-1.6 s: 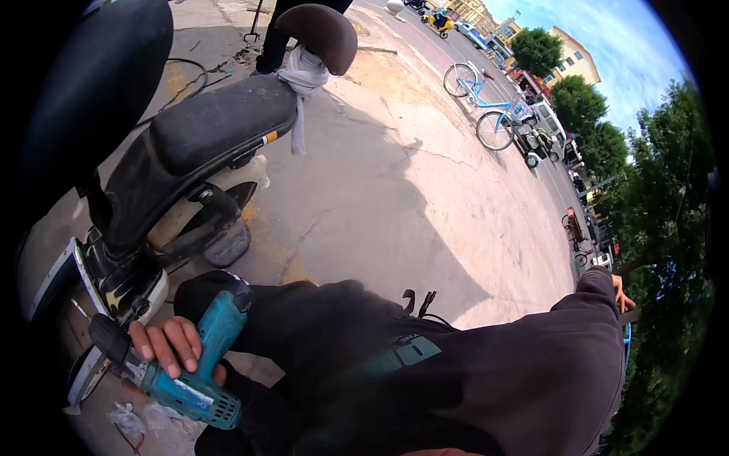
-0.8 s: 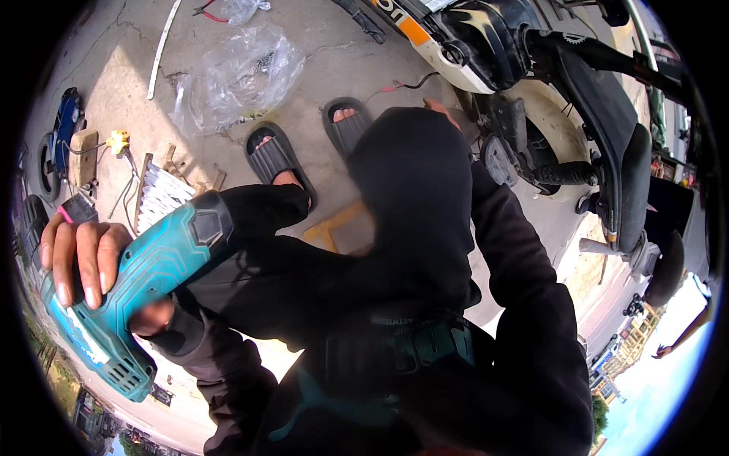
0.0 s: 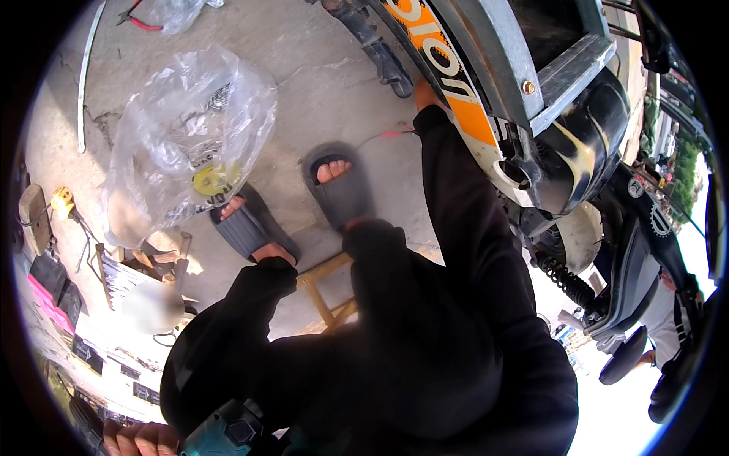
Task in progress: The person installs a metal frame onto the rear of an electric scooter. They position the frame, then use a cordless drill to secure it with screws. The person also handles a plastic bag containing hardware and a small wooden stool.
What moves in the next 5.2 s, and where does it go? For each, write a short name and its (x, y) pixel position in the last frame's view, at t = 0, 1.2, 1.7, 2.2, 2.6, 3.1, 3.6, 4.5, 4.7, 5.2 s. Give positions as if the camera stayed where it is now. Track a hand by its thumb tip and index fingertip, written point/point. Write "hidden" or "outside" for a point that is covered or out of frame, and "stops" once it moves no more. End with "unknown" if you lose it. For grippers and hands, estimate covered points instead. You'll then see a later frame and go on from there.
teal cordless drill: (205, 440) outside outside outside outside (304, 411) outside outside outside (508, 455)
left hand: (104, 449)/(100, 427) outside (119, 452)/(136, 453) (115, 450)/(128, 443) (99, 443)/(123, 447) outside outside/(473, 453) outside/(607, 455) outside outside/(554, 436)
right hand: (422, 79)/(428, 72) (367, 84)/(376, 79) (226, 87)/(237, 80) (187, 44)/(199, 39) (194, 57)/(196, 56) outside (535, 452)/(552, 447) outside outside (483, 444)/(534, 428)

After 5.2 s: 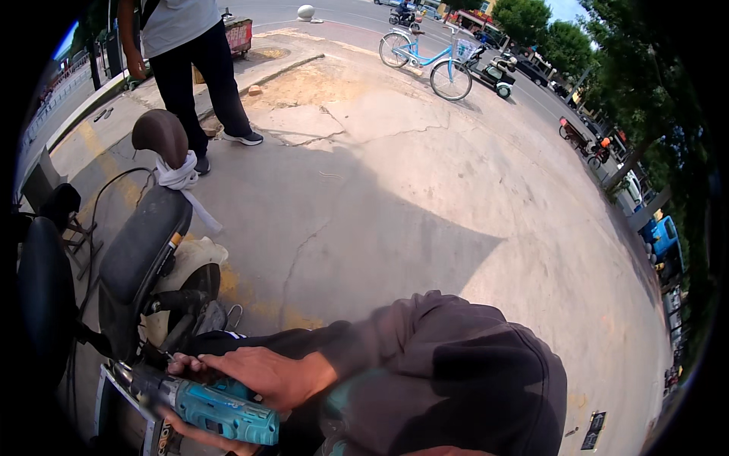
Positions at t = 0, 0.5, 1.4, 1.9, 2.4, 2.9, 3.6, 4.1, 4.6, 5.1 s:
teal cordless drill: (214, 408) (395, 175) (244, 311) (239, 335) (221, 340) (236, 362) (186, 441) outside outside (231, 452)
small metal screw: hidden (189, 338) (126, 355) (131, 349) (128, 354) (133, 352) (116, 421) outside outside hidden
left hand: (161, 410)/(174, 362) (202, 354)/(199, 338) (132, 353)/(125, 337) (130, 354)/(130, 336) (129, 364)/(129, 345) (139, 364)/(143, 344) (123, 435)/(122, 418) outside outside outside
right hand: (245, 406)/(202, 360) (354, 175)/(368, 147) (259, 343)/(244, 324) (264, 364)/(246, 345) (251, 371)/(234, 356) (246, 356)/(229, 343) (228, 416)/(206, 408) (253, 440)/(236, 445) (243, 444)/(233, 452) (254, 426)/(249, 427)

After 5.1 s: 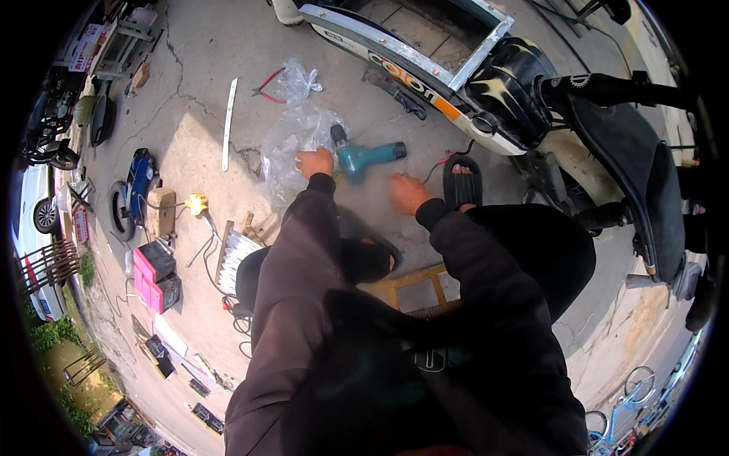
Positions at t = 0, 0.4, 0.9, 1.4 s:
left hand: (319, 147)/(304, 152) (423, 121)/(418, 108) (354, 114)/(349, 109) (371, 186)/(395, 154)
right hand: (392, 195)/(390, 185) (464, 191)/(457, 156) (535, 355)/(550, 344) (560, 296)/(560, 311)

